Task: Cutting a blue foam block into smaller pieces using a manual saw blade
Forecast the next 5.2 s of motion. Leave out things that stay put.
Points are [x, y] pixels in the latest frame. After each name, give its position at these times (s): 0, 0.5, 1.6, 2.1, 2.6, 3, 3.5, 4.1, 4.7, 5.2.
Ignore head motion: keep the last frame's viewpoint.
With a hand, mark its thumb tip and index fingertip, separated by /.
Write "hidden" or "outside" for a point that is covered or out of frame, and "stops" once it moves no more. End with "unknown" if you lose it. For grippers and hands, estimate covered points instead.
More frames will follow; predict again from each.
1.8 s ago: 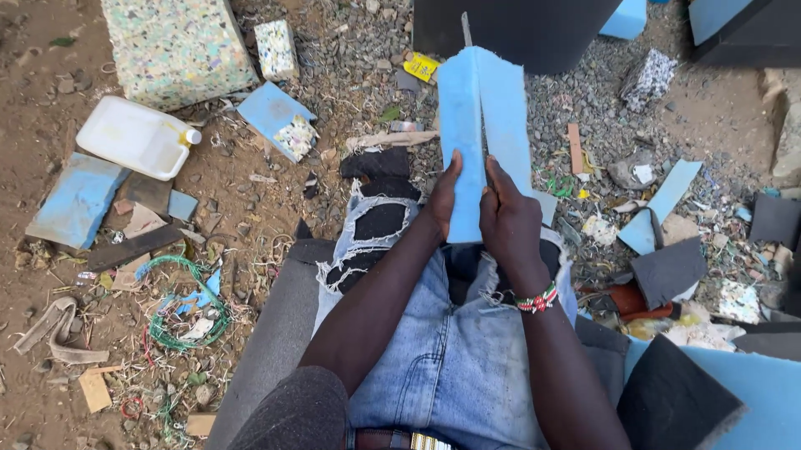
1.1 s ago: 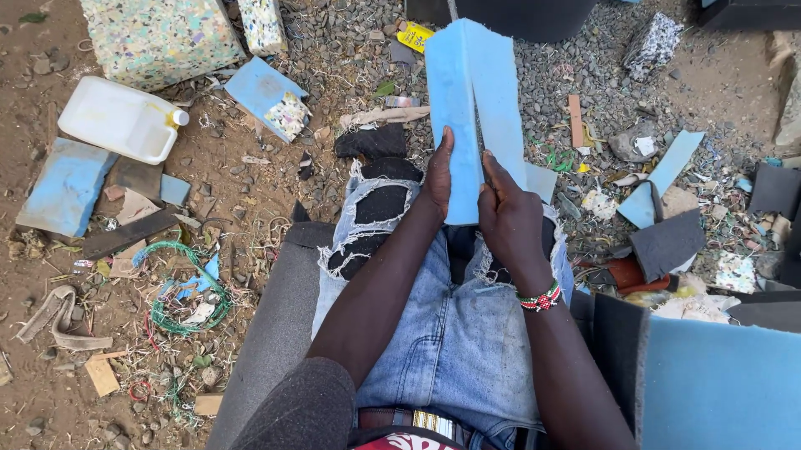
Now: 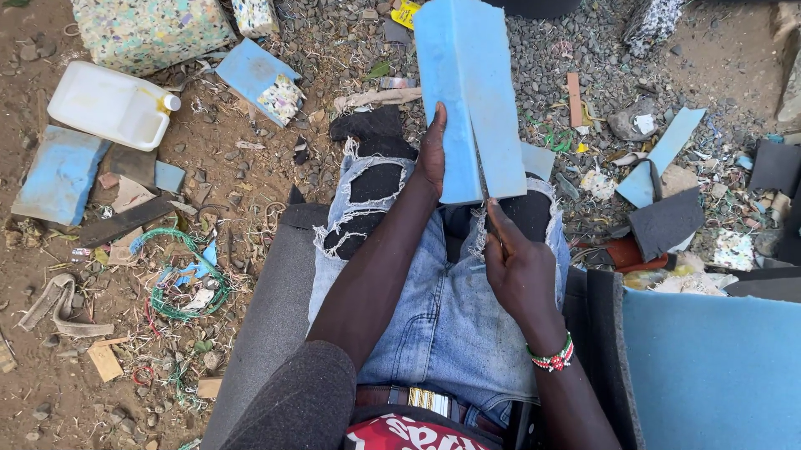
large blue foam block: [469, 100] [470, 102] [504, 109] [569, 217] [497, 162] [504, 159] [533, 161] [515, 204] [506, 188] [498, 172]
long metal saw blade: [478, 162] [483, 198] [604, 33] outside [518, 134] [670, 65] [649, 62] [437, 99] [430, 86] [436, 119]
left hand: [450, 94]/[473, 104] [442, 103]/[469, 103] [477, 154]/[468, 102] [499, 180]/[475, 121] [449, 128]/[488, 131] [454, 192]/[484, 122] [455, 210]/[559, 33] [472, 257]/[557, 97] [475, 233]/[553, 77] [464, 210]/[536, 67]
right hand: [495, 237]/[490, 202] [499, 289]/[498, 251] [594, 190]/[580, 187] [706, 257]/[688, 249] [531, 271]/[515, 280] [576, 246]/[556, 243] [541, 263]/[514, 249] [543, 295]/[541, 274] [534, 266]/[532, 259] [557, 289]/[552, 278]

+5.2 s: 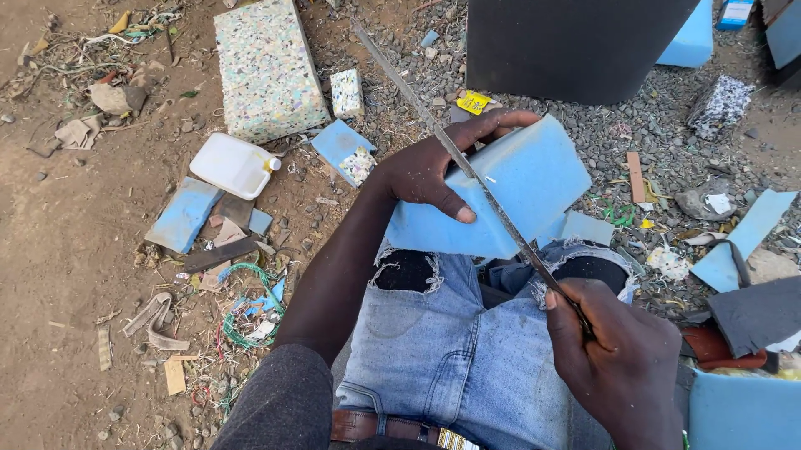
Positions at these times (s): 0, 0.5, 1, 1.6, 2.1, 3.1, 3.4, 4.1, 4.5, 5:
large blue foam block: [501, 194] [487, 182] [447, 147] [512, 154] [546, 209] [524, 175] [526, 175] [526, 181] stops
long metal saw blade: [457, 156] [472, 188] [489, 218] [665, 144] [602, 127] [508, 71] [511, 58] [509, 62] [505, 69] [504, 90]
left hand: [471, 220]/[530, 119] [459, 204]/[517, 107] [414, 155]/[454, 62] [469, 143]/[493, 117] [517, 200]/[536, 198] [495, 169]/[511, 169] stops
right hand: [556, 300]/[554, 293] [567, 332]/[570, 319] [584, 351]/[582, 344] [607, 318]/[588, 336] [565, 260]/[551, 266] [518, 174]/[517, 142] [520, 155]/[517, 123] [520, 149]/[515, 119] [518, 162]/[512, 131] [518, 182]/[511, 152]

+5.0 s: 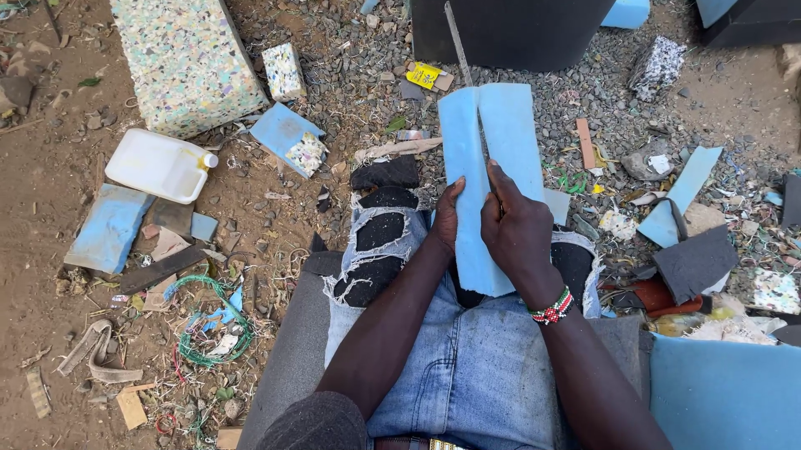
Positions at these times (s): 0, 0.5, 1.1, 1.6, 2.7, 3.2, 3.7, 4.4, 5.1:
large blue foam block: [491, 183] [492, 177] [484, 179] [485, 179] [485, 183] [474, 177] [467, 170] [459, 165] [450, 167]
long metal saw blade: [472, 94] [480, 108] [474, 132] [484, 172] [491, 216] [486, 215] [484, 233] [491, 260] [505, 298]
left hand: [468, 172]/[480, 171] [475, 170]/[487, 169] [464, 165]/[480, 164] [464, 160]/[485, 165] [466, 162]/[483, 165] [448, 155]/[462, 156] [438, 150]/[453, 148] [419, 156]/[442, 147] [402, 155]/[427, 144]
right hand: [494, 196]/[485, 164] [498, 203]/[488, 171] [498, 213]/[488, 184] [503, 235]/[492, 205] [514, 284]/[504, 252] [514, 289]/[501, 256] [514, 307]/[499, 273] [526, 362]/[523, 318] [544, 411]/[539, 368]

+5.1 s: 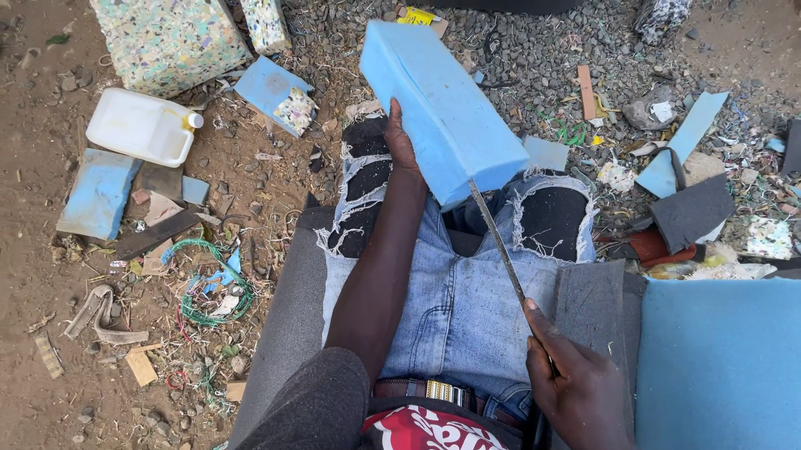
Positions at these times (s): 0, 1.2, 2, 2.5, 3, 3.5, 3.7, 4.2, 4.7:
large blue foam block: [442, 112] [545, 160] [544, 164] [532, 145] [534, 149] [531, 158] [531, 154] [533, 154] [544, 148]
long metal saw blade: [497, 240] [593, 17] [474, 116] [512, 212] [520, 253] [476, 153] [474, 155] [501, 234] [477, 125]
left hand: [392, 100]/[418, 89] [543, 188]/[509, 108] [491, 192]/[480, 155] [472, 159]/[466, 126] [490, 149]/[465, 125] [457, 163]/[481, 144] [447, 164]/[479, 139] [467, 166]/[477, 124] [490, 181]/[465, 144]
right hand: [533, 347]/[530, 306] [599, 130]/[627, 75] [537, 260]/[531, 228] [551, 335]/[552, 301] [552, 371]/[560, 349] [516, 267]/[524, 259] [517, 275]/[525, 269] [520, 353]/[533, 351] [510, 249]/[513, 257]

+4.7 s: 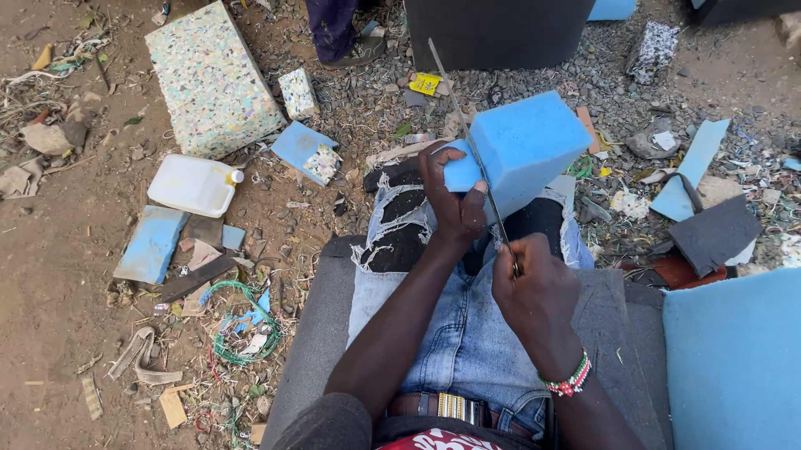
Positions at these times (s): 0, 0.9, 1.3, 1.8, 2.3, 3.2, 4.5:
long metal saw blade: [469, 144] [493, 252] [462, 169] [494, 241] [470, 189] [470, 199] [501, 256]
left hand: [480, 183]/[459, 157] [463, 163]/[452, 162] [454, 171]/[469, 152] [449, 182]/[470, 147] [443, 182]/[466, 141] [431, 189]/[464, 136] [462, 222]/[465, 171]
right hand: [510, 250]/[513, 256] [515, 353]/[524, 350] [501, 260]/[508, 271] [529, 337]/[538, 344] [499, 261]/[509, 275] [501, 270]/[509, 282] [532, 341]/[541, 352]

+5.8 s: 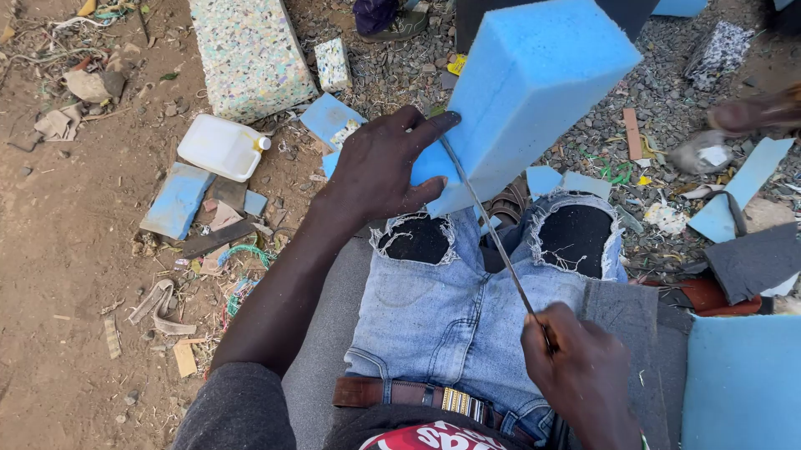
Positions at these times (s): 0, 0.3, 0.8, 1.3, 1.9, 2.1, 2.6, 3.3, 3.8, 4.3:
large blue foam block: [528, 98] [511, 97] [527, 98] [522, 92] [508, 87] [514, 90] [491, 83] [500, 83] [495, 79] [506, 81]
long metal saw blade: [487, 225] [479, 235] [490, 239] [437, 151] [486, 226] [434, 158] [489, 245] [436, 173] [505, 248] [475, 218]
left hand: [440, 183]/[455, 116] [432, 186]/[427, 135] [450, 196]/[454, 149] [447, 190]/[450, 151] [425, 202]/[449, 144] [426, 208]/[451, 148] [437, 209]/[432, 147] [435, 209]/[452, 166] [441, 220]/[447, 165] [442, 214]/[445, 174]
right hand: [528, 322]/[536, 329] [523, 337]/[531, 345] [524, 335]/[531, 344] [492, 245]/[495, 262] [521, 301]/[532, 306] [489, 237]/[501, 246] [541, 335]/[546, 331] [499, 238]/[502, 248] [563, 320]/[565, 318] [509, 262]/[519, 265]

